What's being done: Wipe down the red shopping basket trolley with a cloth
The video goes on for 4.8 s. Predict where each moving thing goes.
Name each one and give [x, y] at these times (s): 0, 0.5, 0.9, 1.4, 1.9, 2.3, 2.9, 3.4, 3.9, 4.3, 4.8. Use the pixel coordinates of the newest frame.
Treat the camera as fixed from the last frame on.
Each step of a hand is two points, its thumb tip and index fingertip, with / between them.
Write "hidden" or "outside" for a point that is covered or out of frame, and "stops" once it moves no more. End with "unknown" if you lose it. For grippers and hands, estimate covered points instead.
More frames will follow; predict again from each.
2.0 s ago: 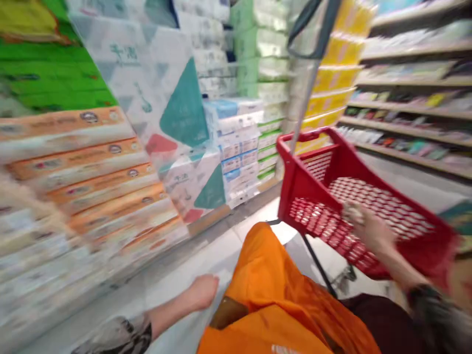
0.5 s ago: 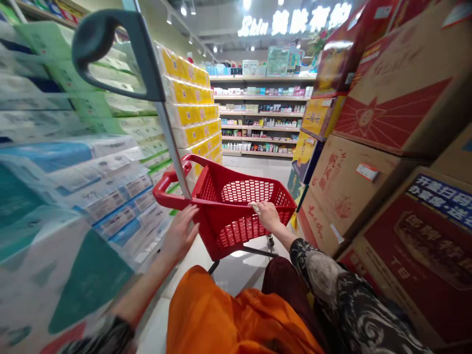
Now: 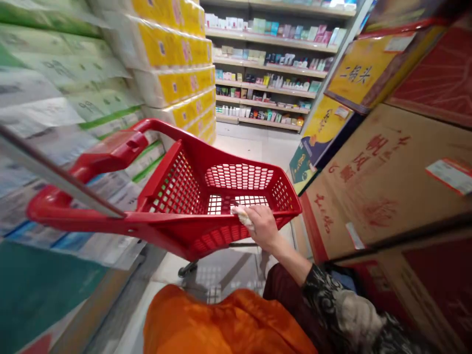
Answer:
red shopping basket trolley: [203, 202] [228, 229] [237, 219] [227, 217] [231, 211] [229, 201] [235, 205] [236, 213] [234, 215] [236, 216] [232, 203]
small white cloth: [241, 214] [265, 224] [229, 224] [200, 215] [284, 208] [273, 205] [254, 204] [187, 205] outside [122, 201] [152, 200]
right hand: [246, 220]/[240, 209] [266, 225]/[264, 221] [237, 232]/[232, 217] [203, 214]/[201, 208] [284, 211]/[281, 199] [276, 209]/[270, 200] [260, 210]/[255, 196] [196, 210]/[185, 194] [62, 85]/outside [154, 209]/[123, 206] [166, 211]/[146, 201]

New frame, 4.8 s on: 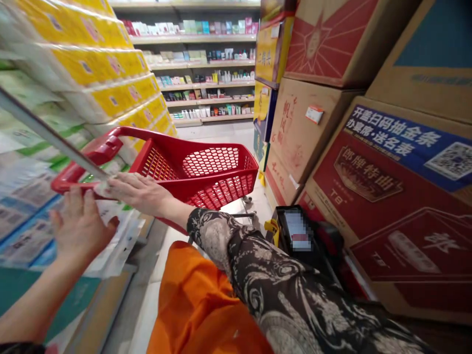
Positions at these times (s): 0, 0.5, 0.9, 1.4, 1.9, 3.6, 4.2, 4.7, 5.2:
red shopping basket trolley: [184, 180] [194, 175] [198, 174] [208, 175] [208, 173] [201, 177] stops
small white cloth: [105, 187] [129, 181] [140, 183] [148, 192] [164, 194] [204, 200] [228, 179] [235, 196] [247, 192]
left hand: [118, 210]/[89, 186] [133, 205]/[101, 181] [131, 203]/[109, 180] [155, 230]/[142, 209] [168, 236]/[158, 216] [205, 202]/[210, 198] [211, 220]/[212, 201] [226, 216]/[229, 197] [236, 207]/[240, 192]
right hand: [121, 193]/[100, 189] [146, 190]/[132, 185] [157, 196]/[137, 193] [155, 207]/[139, 206] [173, 205]/[158, 205] [215, 207]/[204, 199] [232, 194]/[225, 186] [241, 202]/[233, 192] [253, 200]/[248, 190]

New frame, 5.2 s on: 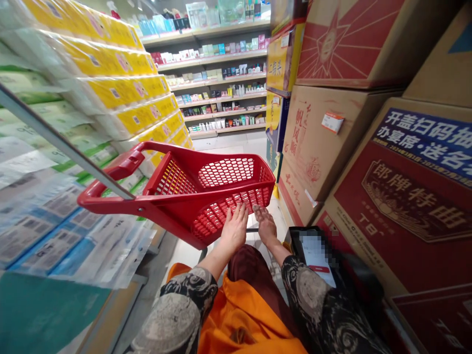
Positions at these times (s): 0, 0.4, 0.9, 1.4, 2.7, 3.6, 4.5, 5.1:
small white cloth: [257, 208] [269, 190] [250, 188] [234, 199] [186, 190] [220, 186] [195, 182] [212, 180]
left hand: [242, 227]/[247, 209] [241, 226]/[247, 207] [232, 226]/[235, 208] [216, 230]/[219, 211] [164, 216]/[166, 194] [178, 222]/[174, 199] [167, 205]/[162, 192] [186, 194]/[177, 172]
right hand: [263, 218]/[257, 206] [271, 201]/[270, 188] [256, 201]/[252, 187] [243, 209]/[236, 199] [200, 199]/[185, 188] [231, 192]/[219, 184] [203, 190]/[192, 176] [226, 197]/[216, 179]

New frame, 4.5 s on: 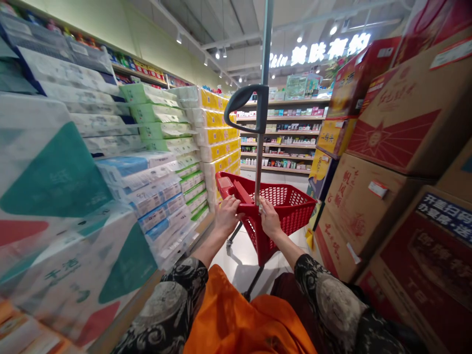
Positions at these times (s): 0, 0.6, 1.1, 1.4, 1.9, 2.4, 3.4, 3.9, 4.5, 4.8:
small white cloth: [260, 203] [277, 204] [290, 202] [275, 198] [284, 196] [266, 194] [249, 195] [279, 192] [274, 192] [284, 192]
left hand: [242, 212]/[241, 202] [257, 208]/[251, 193] [274, 212]/[262, 196] [255, 209]/[248, 194] [254, 212]/[250, 196] [250, 216]/[249, 197] [244, 215]/[246, 197] [241, 218]/[244, 198] [243, 210]/[238, 198] [240, 211]/[238, 199]
right hand: [264, 210]/[258, 198] [284, 219]/[281, 204] [297, 206]/[290, 198] [279, 203]/[272, 196] [285, 194]/[282, 195] [265, 201]/[262, 190] [254, 205]/[250, 196] [283, 202]/[280, 194] [278, 203]/[274, 195] [290, 201]/[285, 195]

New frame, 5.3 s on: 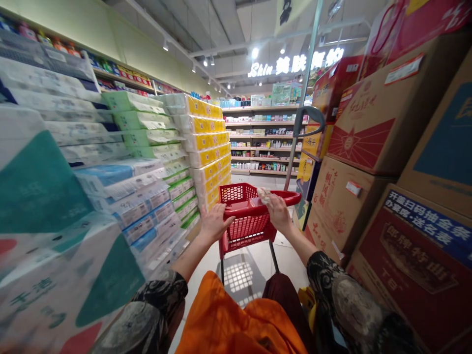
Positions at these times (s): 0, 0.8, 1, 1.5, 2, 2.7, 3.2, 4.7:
red shopping basket trolley: [247, 211] [245, 210] [246, 209] [246, 211] [244, 211] [244, 215] [248, 213] [255, 217]
small white cloth: [263, 194] [262, 194] [251, 198] [256, 200] [279, 193] [268, 206] [285, 202] [243, 217]
left hand: [233, 215]/[229, 205] [245, 217]/[244, 206] [241, 216]/[241, 206] [251, 215]/[250, 208] [260, 221]/[255, 209] [257, 230]/[251, 214] [246, 228]/[243, 211] [221, 243]/[220, 223]
right hand: [269, 202]/[265, 196] [264, 199]/[261, 194] [258, 204]/[252, 197] [262, 206]/[257, 199] [287, 198]/[283, 193] [273, 213]/[268, 207] [292, 210]/[288, 204] [247, 223]/[242, 217]

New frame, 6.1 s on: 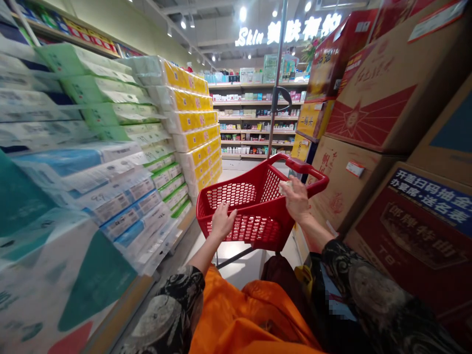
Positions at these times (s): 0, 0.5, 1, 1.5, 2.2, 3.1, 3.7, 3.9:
small white cloth: [285, 186] [266, 197] [260, 200] [254, 200] [246, 205] [253, 200] [236, 211] [238, 218]
left hand: [235, 210]/[232, 203] [216, 229]/[213, 211] [213, 230]/[211, 213] [212, 233]/[211, 214] [213, 235]/[211, 214] [215, 236]/[213, 217] [237, 210]/[236, 208] [238, 215]/[236, 210]
right hand: [287, 192]/[280, 184] [265, 202]/[261, 198] [263, 204]/[257, 200] [255, 205]/[250, 200] [249, 209]/[242, 203] [256, 204]/[249, 197] [230, 221]/[227, 205] [240, 226]/[238, 209]

